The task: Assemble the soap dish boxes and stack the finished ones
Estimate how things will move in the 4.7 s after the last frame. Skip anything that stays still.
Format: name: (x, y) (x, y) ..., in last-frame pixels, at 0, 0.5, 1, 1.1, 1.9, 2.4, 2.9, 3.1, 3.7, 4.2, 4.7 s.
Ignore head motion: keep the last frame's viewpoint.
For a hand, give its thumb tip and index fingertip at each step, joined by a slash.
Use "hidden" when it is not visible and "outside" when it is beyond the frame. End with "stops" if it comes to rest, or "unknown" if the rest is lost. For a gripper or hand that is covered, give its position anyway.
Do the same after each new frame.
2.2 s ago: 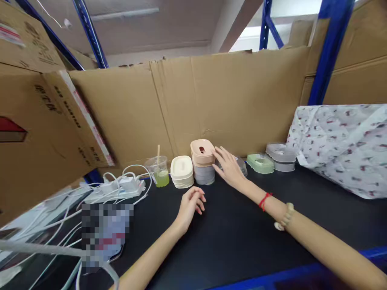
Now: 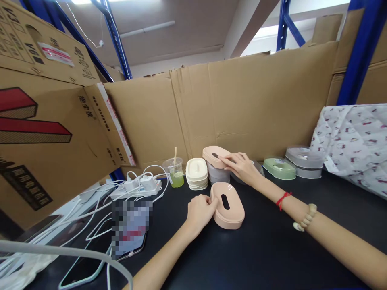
pink soap dish shell: (227, 205) (229, 208) (225, 206) (221, 204) (217, 206) (221, 194) (231, 170) (222, 178) (225, 191) (229, 205) (228, 206)
cream soap dish base: (197, 168) (197, 168) (195, 169) (194, 168) (200, 175) (194, 172) (211, 182) (216, 196) (225, 186) (229, 200) (227, 200)
left hand: (215, 199)/(209, 212) (204, 185)/(206, 188) (193, 181)/(192, 178) (195, 179)/(192, 177) (187, 176)/(183, 180) (188, 178)/(185, 179) (207, 179)/(212, 171) (209, 179)/(217, 175) (222, 194)/(215, 182) (226, 194)/(224, 194) (224, 191)/(220, 203)
right hand: (225, 166)/(217, 159) (220, 173)/(214, 165) (231, 231)/(219, 207) (227, 225)/(220, 213) (224, 229)/(218, 219) (226, 218)/(223, 202) (235, 191)/(229, 188) (233, 197)/(224, 194) (235, 191)/(242, 162) (233, 200)/(224, 177) (237, 182)/(229, 177)

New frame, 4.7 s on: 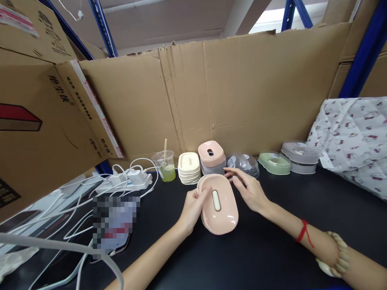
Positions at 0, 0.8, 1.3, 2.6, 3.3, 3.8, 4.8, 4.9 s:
pink soap dish shell: (218, 204) (221, 209) (222, 210) (221, 207) (216, 193) (215, 192) (273, 151) (273, 152)
cream soap dish base: (216, 201) (218, 205) (219, 206) (219, 202) (213, 190) (212, 190) hidden hidden
clear plastic lid: (243, 164) (240, 164) (240, 164) (242, 159) (216, 185) (214, 186) (274, 146) (274, 147)
left hand: (215, 187)/(211, 199) (208, 197)/(213, 197) (209, 196)/(216, 197) (209, 199)/(213, 195) (197, 182)/(207, 177) (199, 183)/(203, 179) (201, 187)/(208, 186) (202, 188)/(210, 187)
right hand: (230, 177)/(222, 172) (237, 169)/(233, 167) (242, 176)/(233, 165) (239, 166)/(242, 152) (219, 198)/(216, 174) (215, 207)/(214, 174) (285, 160)/(273, 145) (284, 160)/(273, 146)

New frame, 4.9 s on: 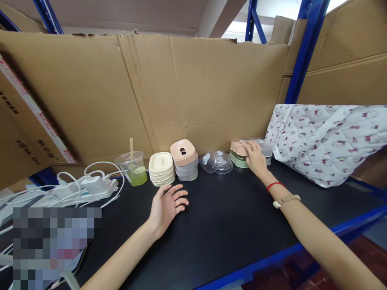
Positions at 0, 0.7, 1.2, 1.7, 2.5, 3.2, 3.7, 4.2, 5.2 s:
pink soap dish shell: (184, 151) (184, 151) (182, 152) (184, 154) (176, 169) (180, 182) (176, 186) (181, 195) (194, 213)
cream soap dish base: (161, 162) (161, 162) (160, 162) (158, 156) (174, 200) (181, 181) (176, 183) (180, 191) (192, 208)
left hand: (173, 188)/(181, 186) (156, 176)/(162, 168) (153, 181)/(158, 172) (164, 175)/(161, 175) (169, 182)/(157, 189) (168, 178)/(182, 175) (162, 171)/(180, 170) (170, 187)/(175, 175) (185, 197)/(190, 195)
right hand: (248, 155)/(239, 143) (216, 159)/(213, 146) (188, 161)/(185, 156) (191, 171)/(194, 162) (189, 191)/(184, 188) (190, 203)/(184, 195) (193, 200)/(187, 196) (192, 186)/(194, 163) (209, 173)/(204, 160)

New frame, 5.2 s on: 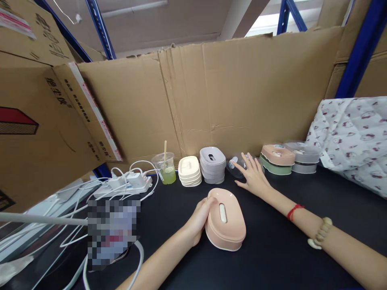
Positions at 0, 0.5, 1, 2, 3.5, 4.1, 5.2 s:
pink soap dish shell: (226, 218) (222, 204) (214, 191) (298, 128) (308, 142) stops
cream soap dish base: (223, 213) (220, 200) (211, 189) hidden hidden hidden hidden
clear plastic lid: (240, 167) (241, 158) (214, 184) (304, 118) (308, 136) stops
cream soap dish base: (189, 166) (189, 166) (189, 166) (189, 166) (189, 169) (199, 174) (193, 182)
left hand: (216, 200)/(219, 199) (211, 194)/(210, 188) (197, 177)/(206, 174) (194, 185)/(202, 183) (190, 180)/(189, 180) (192, 176)/(192, 171) (186, 178)/(193, 173)
right hand: (237, 177)/(232, 164) (242, 167)/(244, 154) (216, 199)/(216, 179) (314, 145)/(312, 122) (228, 176)/(220, 162) (222, 171)/(220, 168) (215, 163)/(217, 161)

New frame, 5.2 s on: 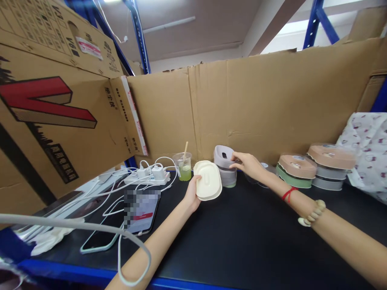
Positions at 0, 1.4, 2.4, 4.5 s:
lavender soap dish shell: (225, 157) (229, 208) (225, 188) hidden
cream soap dish base: (208, 180) (228, 204) (224, 187) hidden
clear plastic lid: (265, 169) (257, 174) (226, 181) hidden
left hand: (202, 176)/(208, 173) (225, 195)/(227, 198) (217, 180)/(224, 180) (213, 183)/(217, 182)
right hand: (230, 167)/(232, 165) (251, 181)/(251, 165) (231, 199)/(227, 184) unknown

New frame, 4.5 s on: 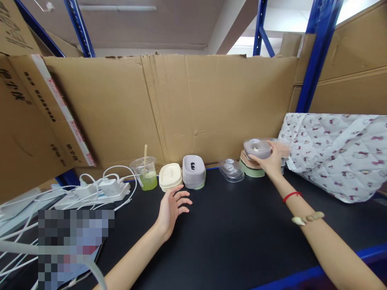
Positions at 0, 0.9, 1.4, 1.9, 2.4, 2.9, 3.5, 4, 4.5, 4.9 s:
cream soap dish base: (170, 174) (170, 174) (170, 174) (170, 174) (171, 175) (171, 182) (183, 197) (183, 198) (184, 198) (177, 204)
lavender soap dish shell: (193, 167) (193, 167) (193, 167) (193, 167) (193, 167) (196, 168) (198, 166) (201, 164) (200, 163) (180, 184)
left hand: (178, 189)/(183, 186) (180, 190)/(184, 190) (183, 190)/(184, 191) (180, 193)/(182, 189) (169, 188)/(170, 185) (170, 189)/(166, 183) (173, 188)/(183, 186) (173, 188)/(184, 186) (174, 189)/(183, 186) (170, 178)/(178, 175)

